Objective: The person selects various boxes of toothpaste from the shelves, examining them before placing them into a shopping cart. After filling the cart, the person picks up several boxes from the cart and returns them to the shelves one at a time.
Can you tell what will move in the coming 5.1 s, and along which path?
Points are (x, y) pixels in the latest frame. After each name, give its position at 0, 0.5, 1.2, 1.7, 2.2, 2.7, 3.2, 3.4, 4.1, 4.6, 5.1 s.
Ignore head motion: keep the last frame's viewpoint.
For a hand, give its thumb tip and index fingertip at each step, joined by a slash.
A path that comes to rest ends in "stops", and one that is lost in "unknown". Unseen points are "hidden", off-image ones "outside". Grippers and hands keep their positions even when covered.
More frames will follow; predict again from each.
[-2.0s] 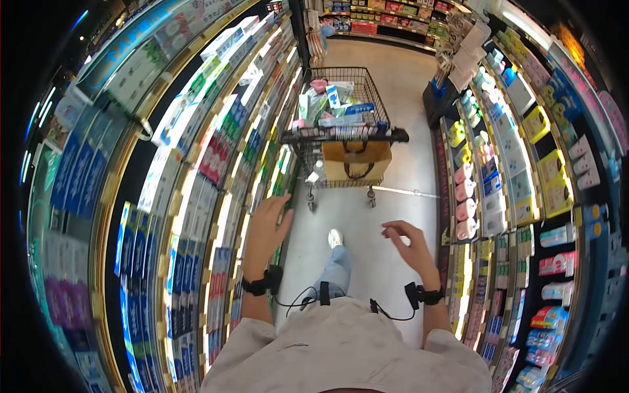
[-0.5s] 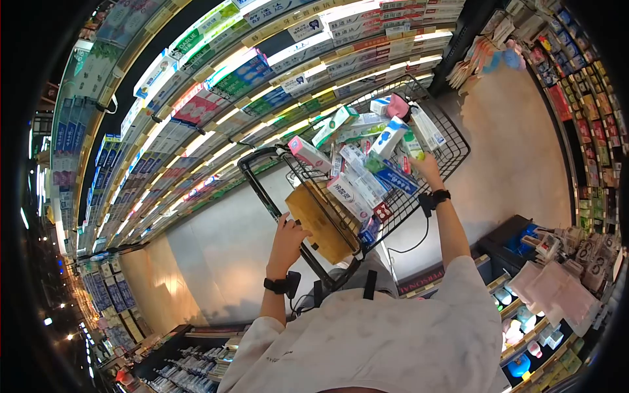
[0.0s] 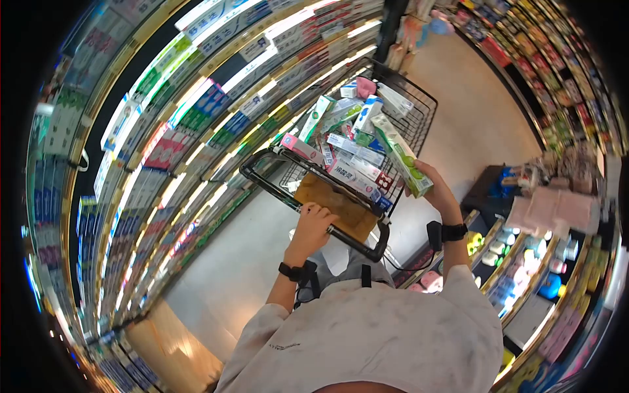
green and white Darlie toothpaste box: (400, 153) (338, 240) (201, 182) (195, 110) (160, 73) (156, 71) (155, 73) (156, 73) (153, 72) (164, 61) (158, 65)
black wire shopping cart: (346, 152) (375, 124) stops
left hand: (328, 232)/(338, 218) (283, 242)/(271, 189) (169, 200)/(153, 190) (162, 143)/(147, 132) (142, 116)/(128, 109) (138, 113)/(129, 104) (133, 113)/(126, 103) (134, 114)/(127, 104) (131, 106)/(123, 96) (150, 92)/(143, 77) (150, 92)/(144, 76)
right hand: (419, 161)/(400, 166) (365, 272)/(340, 264) (235, 174)/(243, 153) (239, 99)/(251, 73) (189, 59)/(192, 37) (180, 52)/(180, 39) (180, 57)/(180, 42) (181, 57)/(182, 41) (180, 60)/(179, 42) (212, 53)/(212, 38) (257, 47)/(265, 36)

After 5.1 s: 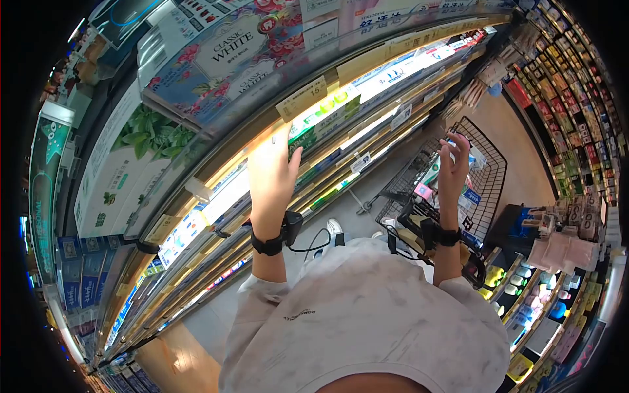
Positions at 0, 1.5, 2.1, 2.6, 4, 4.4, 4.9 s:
green leaf-patterned toothpaste box: hidden (435, 166) (468, 158) (454, 205) (472, 181) stops
red and white Parodontax toothpaste box: hidden hidden hidden hidden (425, 185) (458, 174) (484, 256)
left hand: (299, 151)/(289, 123) (384, 224)/(380, 226) (355, 269)/(351, 270) (322, 311)/(317, 312) (360, 298)/(357, 303) (355, 298)/(351, 302) (402, 308)/(398, 298)
right hand: (445, 147)/(450, 136) (439, 163)/(437, 170) (477, 165)/(471, 162) (465, 229)/(465, 216) (425, 196)/(430, 197) (460, 180)/(457, 183) (489, 261)/(483, 250)

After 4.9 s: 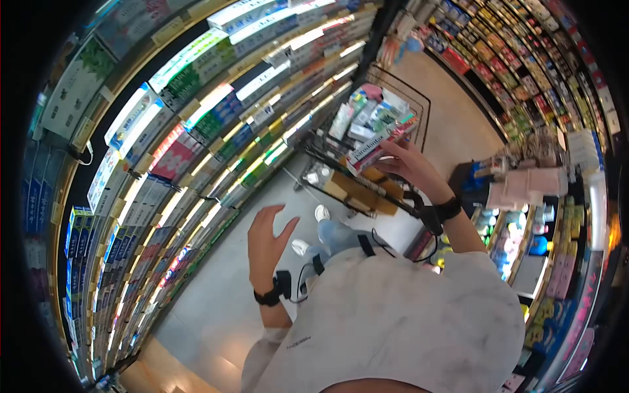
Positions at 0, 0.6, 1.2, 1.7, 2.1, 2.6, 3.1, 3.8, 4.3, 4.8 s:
red and white Parodontax toothpaste box: (381, 143) (431, 178) (412, 167) (402, 162) (403, 143) (444, 109) (450, 96) (456, 62) (438, 21) outside
black wire shopping cart: (370, 136) (370, 136) (372, 139) (376, 147) (376, 136) stops
left hand: (294, 220)/(283, 206) (432, 204)/(427, 190) (406, 194)/(394, 182) (405, 181)/(392, 182) (427, 171)/(419, 174) (441, 135)/(423, 137) (451, 111)/(438, 109) (452, 70)/(445, 65) (459, 96)/(453, 93) (476, 114)/(473, 115)
right hand: (386, 144)/(381, 141) (424, 188)/(418, 176) (450, 172)/(444, 171) (409, 166)/(397, 161) (408, 149)/(395, 143) (446, 87)/(435, 89) (448, 89)/(435, 84) (451, 67)/(439, 62) (432, 22)/(424, 14) outside

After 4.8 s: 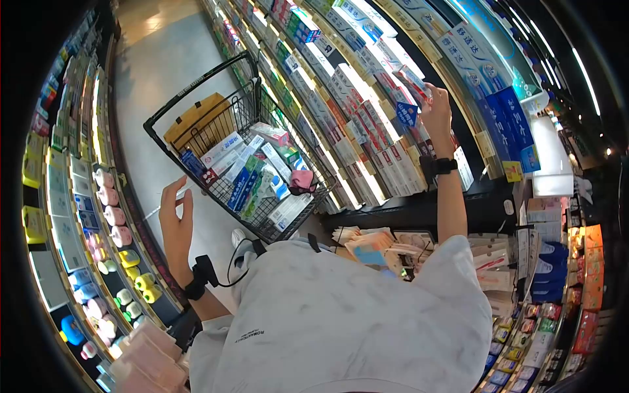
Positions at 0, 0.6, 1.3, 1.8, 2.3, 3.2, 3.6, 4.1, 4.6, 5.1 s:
red and white Parodontax toothpaste box: (415, 87) (415, 93) (420, 99) (420, 96) (421, 97) (421, 99) (423, 109) stops
white and blue toothpaste box: (276, 184) (276, 184) (276, 184) (276, 184) (276, 184) (276, 184) (276, 184) (276, 184) (268, 180) (299, 201)
left hand: (188, 193)/(186, 178) (190, 204)/(188, 190) (200, 194)/(199, 181) (202, 194)/(200, 183) (202, 195)/(200, 184) (207, 197)/(205, 185) (194, 204)/(191, 192) (157, 253)/(153, 244) (158, 235)/(157, 228) (205, 229)/(208, 217)
right hand: (424, 99)/(426, 84) (423, 104)/(429, 93) (426, 110)/(432, 100) (426, 110)/(431, 101) (425, 110)/(431, 101) (425, 109)/(430, 99) (341, 127)/(338, 117) (280, 167)/(282, 164) (264, 197)/(278, 181) (320, 208)/(308, 202)

